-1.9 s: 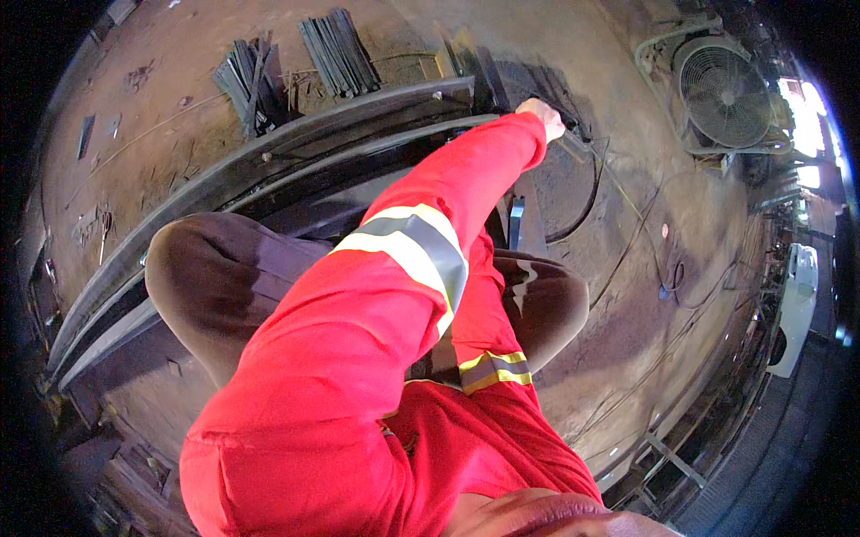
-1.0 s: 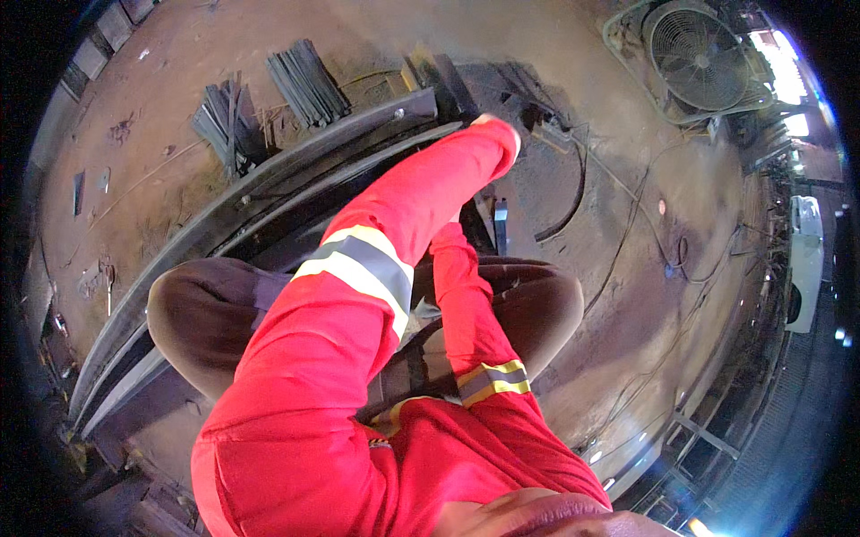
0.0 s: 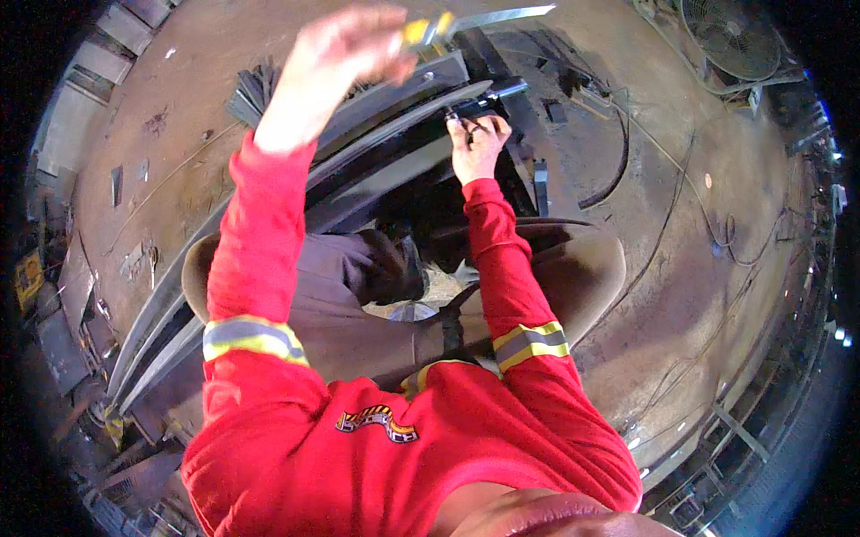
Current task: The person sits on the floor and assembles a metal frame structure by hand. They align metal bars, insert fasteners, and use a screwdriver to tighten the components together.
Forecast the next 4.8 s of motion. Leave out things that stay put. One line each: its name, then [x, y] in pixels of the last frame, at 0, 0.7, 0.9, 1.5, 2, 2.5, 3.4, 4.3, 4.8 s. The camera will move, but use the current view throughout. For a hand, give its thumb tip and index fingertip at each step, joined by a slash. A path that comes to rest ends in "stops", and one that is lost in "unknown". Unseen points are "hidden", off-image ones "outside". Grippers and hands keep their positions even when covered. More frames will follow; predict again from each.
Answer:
yellow and black screwdriver: [446, 26] [399, 157] [400, 157] [402, 145] hidden hidden [392, 103] [210, 288] [208, 286]
small black metal part: [474, 109] [468, 111] [468, 111] [467, 123] [462, 125] [457, 127] [425, 142] [270, 235] hidden
left hand: [395, 41]/[406, 29] [394, 173]/[388, 161] [395, 175]/[389, 162] [397, 150]/[394, 136] [515, 91]/[499, 88] [570, 78]/[559, 67] [401, 148]/[394, 111] [200, 295]/[194, 292] [198, 266]/[195, 261]
right hand: [451, 125]/[459, 124] [457, 116]/[467, 119] [457, 118]/[467, 121] [455, 134]/[465, 126] [456, 141]/[463, 131] [448, 140]/[455, 128] [410, 145]/[424, 136] [268, 248]/[267, 232] [289, 265]/[290, 258]

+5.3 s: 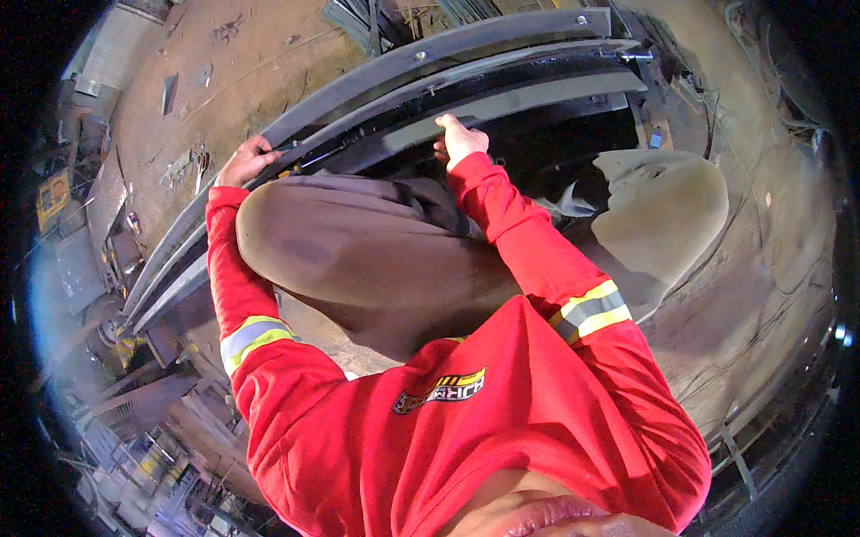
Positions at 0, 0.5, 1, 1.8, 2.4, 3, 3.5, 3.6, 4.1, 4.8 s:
blue-handled screwdriver: [275, 150] [277, 146] [320, 111] [397, 100] [428, 90] [424, 93] [431, 104] [429, 111] [378, 80] [395, 79]
left hand: [276, 153]/[269, 151] [274, 155]/[266, 145] [313, 121]/[311, 101] [389, 101]/[387, 88] [425, 89]/[424, 72] [424, 98]/[421, 76] [428, 106]/[429, 87] [429, 112]/[428, 96] [420, 114]/[414, 112] [422, 104]/[414, 95]
right hand: [437, 120]/[451, 130] [449, 118]/[458, 127] [453, 119]/[461, 129] [452, 120]/[448, 127] [457, 122]/[448, 126] [456, 120]/[454, 128] [452, 121]/[453, 134] [452, 121]/[451, 133] [438, 122]/[436, 127] [440, 118]/[435, 116]

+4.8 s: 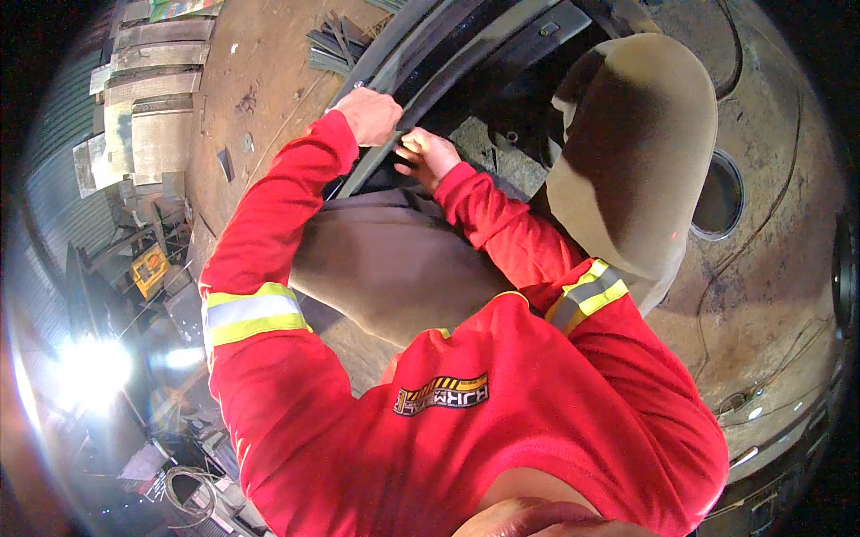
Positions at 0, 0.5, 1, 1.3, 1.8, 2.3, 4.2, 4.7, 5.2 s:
blue-handled screwdriver: [352, 118] [327, 111] [324, 105] [270, 73] [330, 117] [353, 128] outside outside outside
left hand: [383, 128]/[376, 123] [383, 129]/[374, 123] [383, 127]/[370, 121] [283, 75]/[274, 69] [335, 108]/[330, 113] [385, 88]/[386, 85] outside outside outside
right hand: [405, 133]/[401, 132] [393, 141]/[393, 133] [390, 141]/[402, 142] [395, 140]/[407, 145] [398, 129]/[408, 135] [526, 2]/[538, 18] [512, 20]/[522, 15] stops

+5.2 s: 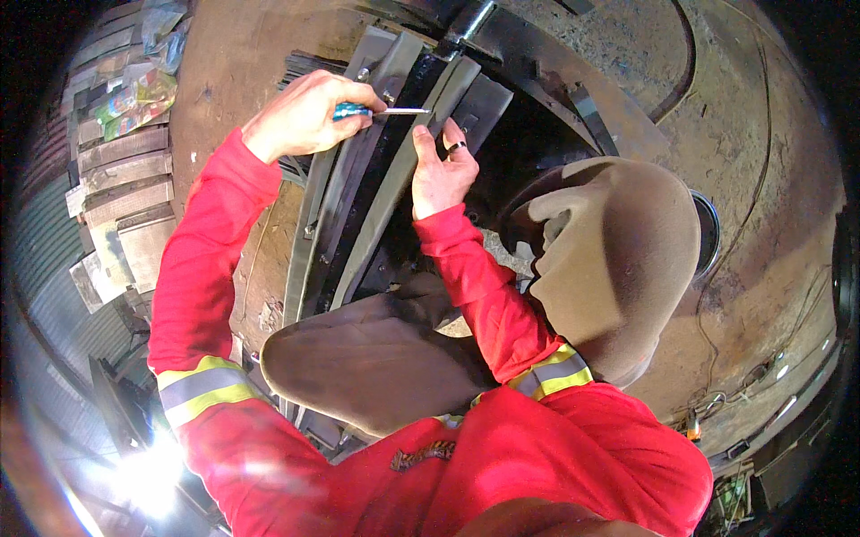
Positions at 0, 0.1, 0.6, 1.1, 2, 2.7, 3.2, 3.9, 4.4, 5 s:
blue-handled screwdriver: [355, 111] [357, 110] [377, 101] [383, 97] [371, 99] [397, 108] [407, 113] [162, 103] [311, 304] [311, 304]
left hand: [365, 120]/[378, 107] [365, 120]/[378, 107] [380, 111]/[391, 100] [382, 107]/[392, 93] [370, 113]/[374, 100] [391, 117]/[400, 102] [400, 117]/[379, 114] [160, 110]/[154, 120] [321, 303]/[314, 304] [299, 149]/[301, 145]
right hand: [419, 130]/[433, 113] [416, 131]/[431, 114] [421, 135]/[434, 112] [416, 139]/[441, 110] [400, 158]/[426, 118] [383, 146]/[406, 126] [393, 146]/[418, 122] [392, 144]/[416, 127] [425, 109]/[440, 106] [375, 190]/[361, 180]

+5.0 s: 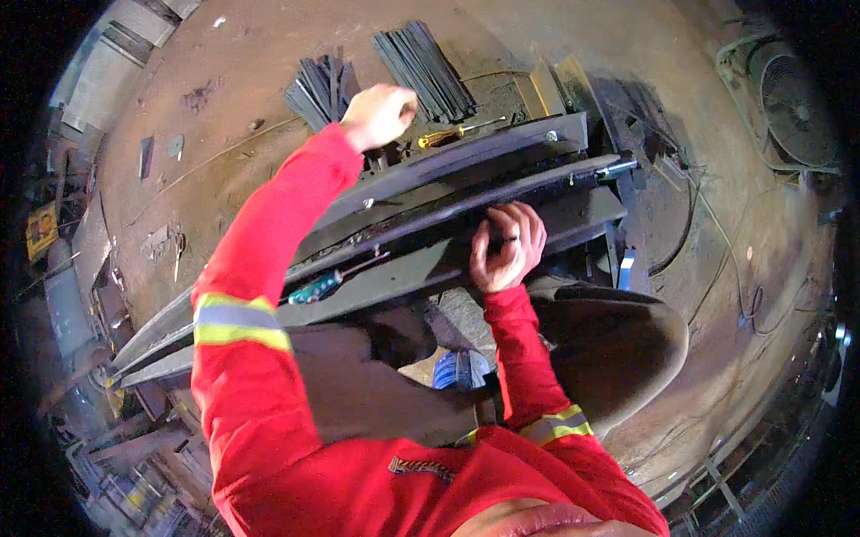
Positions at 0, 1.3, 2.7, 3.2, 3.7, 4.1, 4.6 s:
left hand: [405, 116]/[405, 114] [445, 115]/[453, 111] [440, 113]/[440, 111] [447, 104]/[457, 100] [445, 115]/[454, 112] [446, 115]/[451, 114] [452, 110]/[460, 108]
right hand: [486, 225]/[495, 211] [484, 250]/[481, 235] stops

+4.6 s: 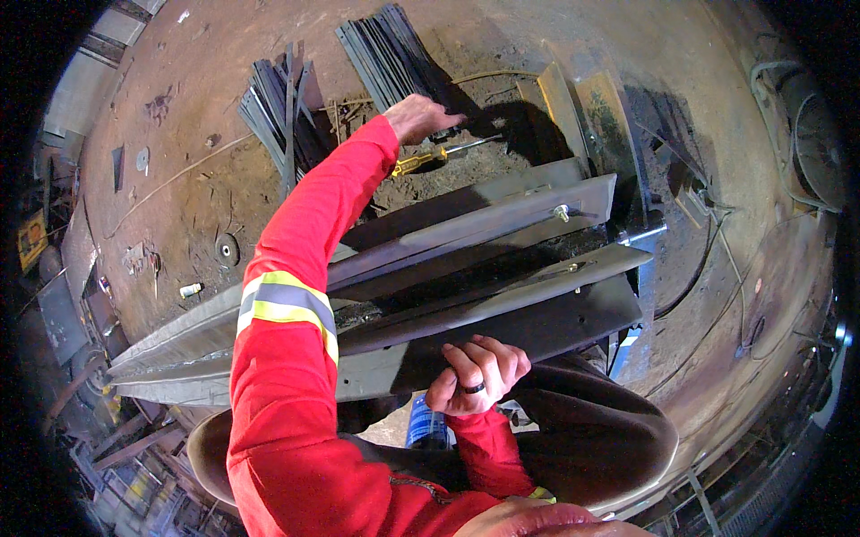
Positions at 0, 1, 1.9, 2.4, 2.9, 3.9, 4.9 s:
thin dark metal strips: hidden [396, 72] [130, 70] [181, 339] [180, 345] [446, 379] [168, 240]
left hand: [435, 123]/[445, 120] [445, 110]/[458, 99] unknown
right hand: [448, 366]/[446, 351] [447, 364]/[448, 350] [465, 315]/[464, 322] [337, 325]/[317, 283] [300, 294]/[291, 278] [536, 390]/[538, 341] [572, 363]/[575, 364]

